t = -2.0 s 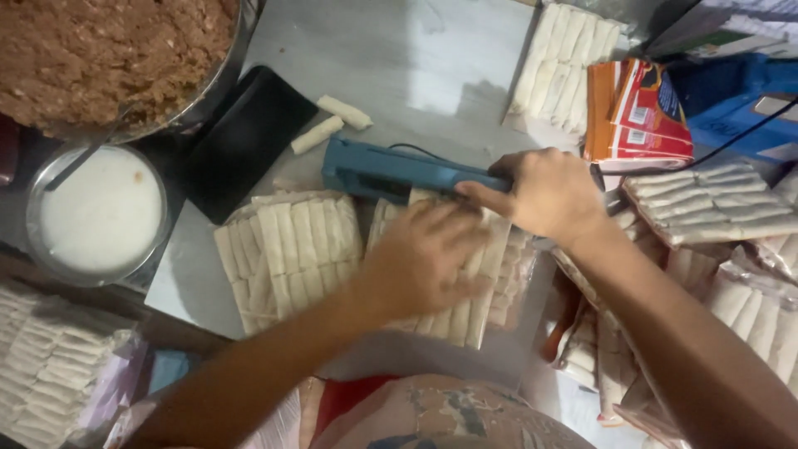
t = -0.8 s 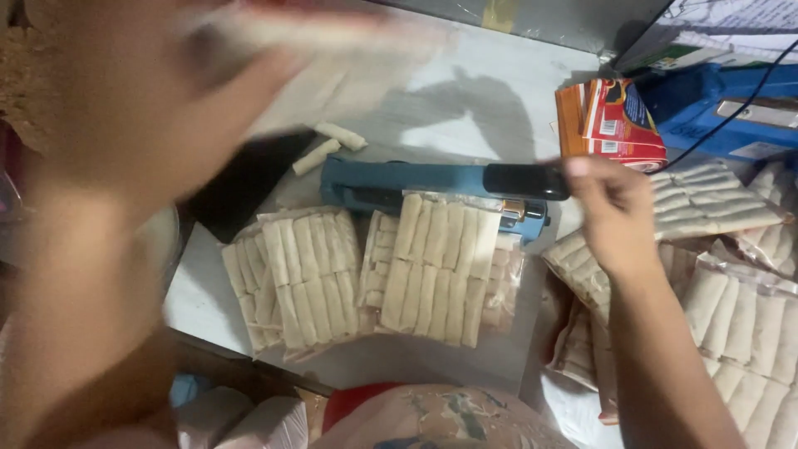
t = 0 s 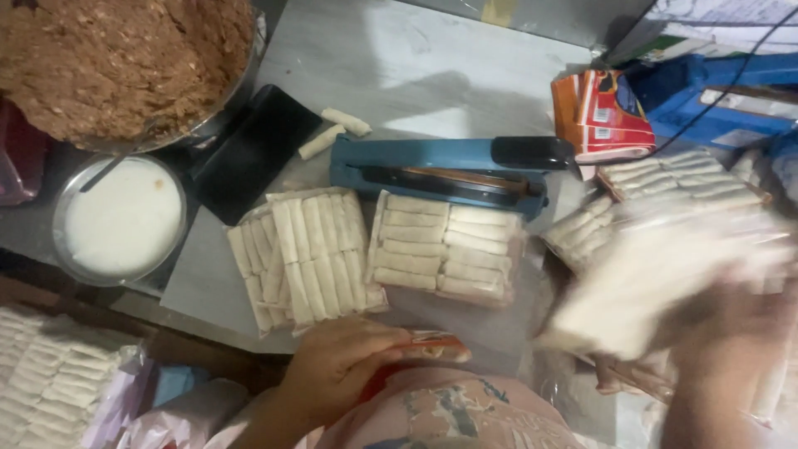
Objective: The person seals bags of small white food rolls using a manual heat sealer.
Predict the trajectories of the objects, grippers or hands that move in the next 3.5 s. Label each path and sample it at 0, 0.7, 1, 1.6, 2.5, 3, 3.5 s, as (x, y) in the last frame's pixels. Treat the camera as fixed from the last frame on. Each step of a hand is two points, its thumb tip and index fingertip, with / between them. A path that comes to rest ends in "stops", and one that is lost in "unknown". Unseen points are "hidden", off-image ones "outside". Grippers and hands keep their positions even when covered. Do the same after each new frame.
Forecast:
blue manual heat sealer: (443, 171) (443, 171) (443, 171) (443, 171) (443, 171) (443, 171) (413, 174)
bag of white rolls: (655, 274) (690, 180) stops
bag of white rolls: (418, 348) (460, 295) (458, 305) (451, 309) (436, 245) (443, 249) (432, 250)
left hand: (393, 350)/(407, 337) (437, 301)/(441, 278) (429, 319)/(447, 303) (428, 318)/(420, 319) (400, 191)/(397, 185) (480, 283)/(477, 211) (473, 287)/(468, 213)
right hand: (697, 276)/(695, 296) (479, 312)/(480, 295) (467, 338)/(458, 298) (498, 312)/(431, 306) (465, 180)/(480, 186) (555, 82)/(535, 102) (439, 176)/(471, 171)

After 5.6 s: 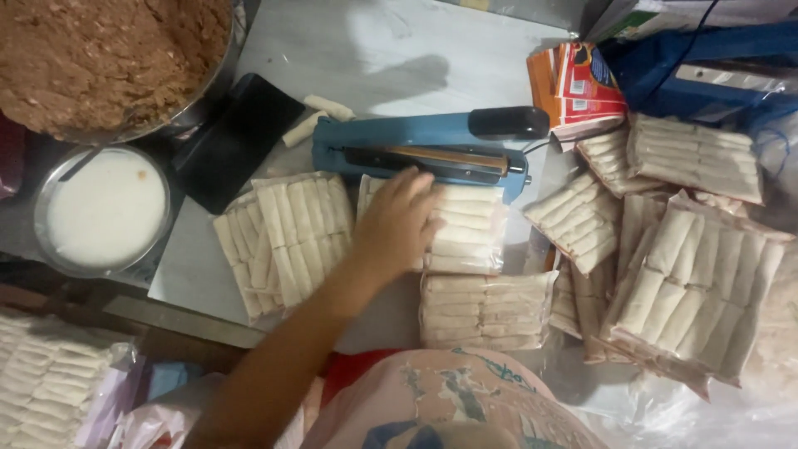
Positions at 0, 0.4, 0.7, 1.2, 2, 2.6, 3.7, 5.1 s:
bag of white rolls: (436, 227) (434, 237) (432, 255) (291, 246) (334, 221) (336, 236) (435, 215) hidden
bag of white rolls: (485, 309) (485, 309) (483, 326) (495, 290) (597, 303) (439, 222) (432, 261) hidden
bag of white rolls: (305, 237) (305, 237) (305, 237) (305, 237) (305, 237) (305, 237) (305, 237) (440, 205)
bag of white rolls: hidden hidden hidden (433, 225) (446, 247) (457, 312) (448, 311) (468, 325)
left hand: (440, 223)/(444, 191) (434, 245)/(446, 204) (445, 263)/(435, 214) (296, 249)/(294, 211) (462, 263)/(448, 195) (353, 226)/(318, 203) (371, 227)/(364, 200) (396, 241)/(362, 205)
right hand: (693, 325)/(701, 245) (536, 340)/(548, 269) (512, 346)/(523, 327) (531, 278)/(545, 296) (661, 290)/(660, 291) (473, 187)/(497, 198) (488, 308)/(495, 265) (485, 371)/(475, 336)

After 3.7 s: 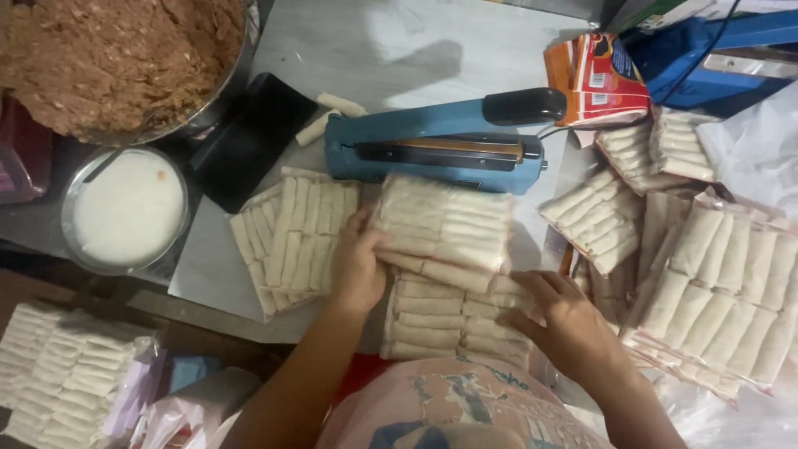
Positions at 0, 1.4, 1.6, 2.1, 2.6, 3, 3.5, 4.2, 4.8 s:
bag of white rolls: (312, 234) (450, 214) stops
bag of white rolls: (459, 318) (477, 338) (476, 324) (500, 303) (479, 283) (497, 283) (495, 272) (441, 256) (445, 229)
left hand: (380, 236)/(373, 208) (405, 250)/(372, 213) (459, 374)/(475, 279) (466, 324)/(475, 281) (450, 282)/(429, 305) (453, 294)/(503, 285) (465, 293)/(485, 274) (435, 179)/(434, 179) (490, 268)/(480, 193)
right hand: (500, 317)/(507, 272) (493, 393)/(484, 355) (487, 377)/(477, 333) (515, 319)/(519, 277) (548, 300)/(458, 298) (528, 324)/(525, 298) (525, 307)/(554, 261) (476, 194)/(486, 202) (453, 161)/(477, 155)

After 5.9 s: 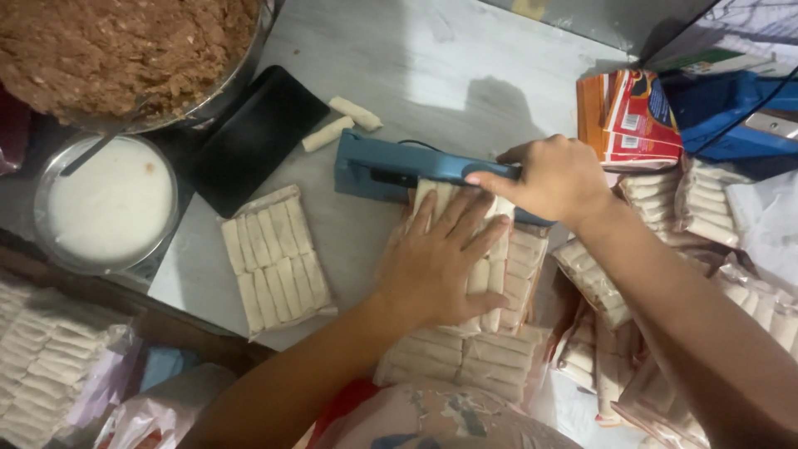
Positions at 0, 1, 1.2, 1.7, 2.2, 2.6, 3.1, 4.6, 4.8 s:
blue manual heat sealer: (443, 172) (450, 177) (454, 176) (460, 161) stops
bag of white rolls: (461, 256) (466, 264) (469, 264) (463, 254) (290, 252) (280, 251) stops
bag of white rolls: (464, 359) (464, 359) (464, 359) (464, 359) (471, 353) (518, 414) (535, 376) (493, 312) (467, 261)
left hand: (511, 301)/(506, 220) (518, 307)/(518, 223) (521, 304)/(520, 226) (455, 220)/(424, 207) (270, 232)/(242, 213) (500, 415)/(523, 363) (488, 371)/(501, 332) (466, 250)/(470, 250) (450, 174)/(445, 173)
right hand: (470, 180)/(498, 168) (483, 162)/(501, 162) (501, 146)/(506, 150) (610, 204)/(627, 199) (517, 355)/(538, 337) (523, 422)/(542, 390) (539, 387)/(520, 355) (546, 277)/(538, 270) (497, 193)/(510, 193)

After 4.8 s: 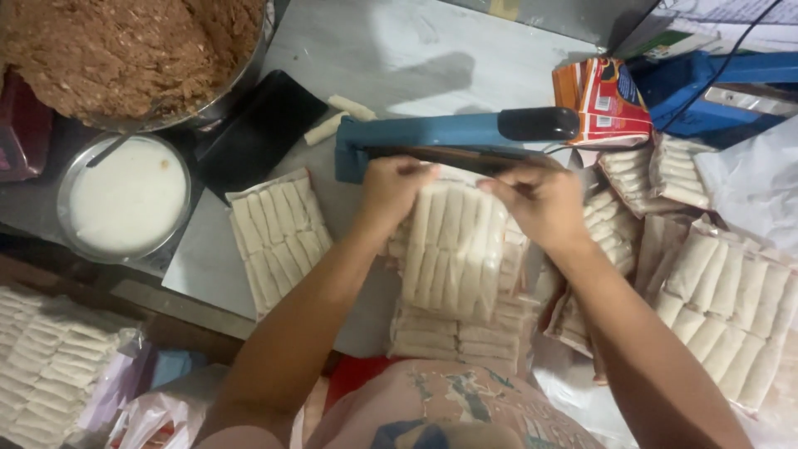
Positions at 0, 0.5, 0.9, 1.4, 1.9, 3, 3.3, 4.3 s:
blue manual heat sealer: (446, 142) (446, 142) (446, 142) (426, 158) (420, 163) (444, 144) stops
bag of white rolls: (454, 243) (447, 225) (450, 228) (441, 231) (437, 232) (449, 220) (349, 222) (281, 234)
bag of white rolls: (461, 337) (461, 337) (461, 337) (461, 337) (461, 337) (461, 337) (461, 337) (506, 319)
left hand: (436, 169)/(432, 170) (491, 265)/(488, 197) (493, 273)/(490, 200) (483, 273)/(482, 202) (495, 281)/(490, 203) (438, 191)/(412, 191) (330, 200)/(305, 177) (502, 339)/(505, 277)
right hand: (479, 183)/(491, 183) (471, 164)/(486, 160) (527, 94)/(529, 92) (446, 157)/(493, 154) (441, 163)/(480, 166) (587, 214)/(610, 209) (523, 314)/(534, 284) (523, 349)/(543, 294)

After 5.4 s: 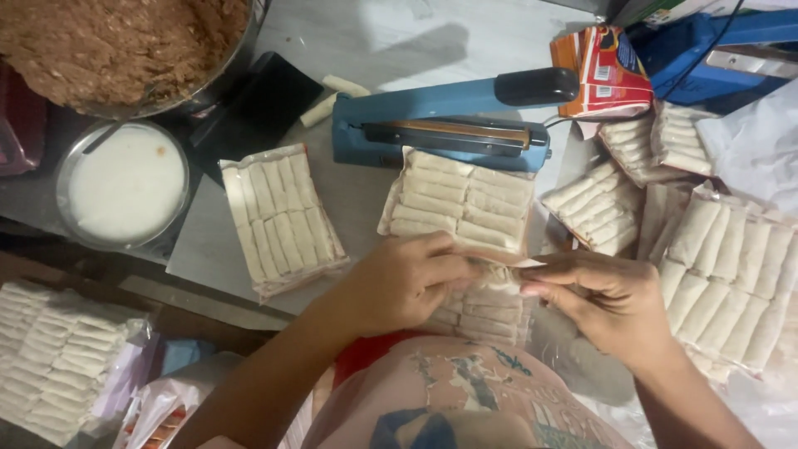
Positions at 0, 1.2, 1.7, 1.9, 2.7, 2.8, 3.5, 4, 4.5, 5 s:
blue manual heat sealer: (443, 122) (443, 122) (443, 122) (431, 138) (422, 141) (424, 140) (444, 118) stops
bag of white rolls: (493, 272) (453, 199) (454, 203) (449, 206) (445, 208) (446, 207) (450, 201) (332, 197) (279, 209) (289, 204)
bag of white rolls: (476, 317) (476, 317) (476, 317) (476, 317) (476, 317) (476, 317) (476, 317) (476, 317) (472, 301) (493, 278)
left hand: (458, 284)/(482, 276) (495, 238)/(485, 166) (489, 238)/(485, 172) (487, 236)/(483, 170) (496, 253)/(491, 174) (496, 250)/(491, 174) (431, 173)/(414, 163) (302, 170)/(280, 160) (318, 196)/(295, 154) (422, 289)/(413, 207)
right hand: (530, 294)/(526, 283) (454, 136)/(476, 124) (506, 27)/(516, 63) (436, 119)/(502, 142) (444, 142)/(483, 141) (447, 129)/(479, 138) (557, 56)/(548, 67) (510, 295)/(527, 276) (515, 320)/(528, 309) (514, 301)/(498, 262)

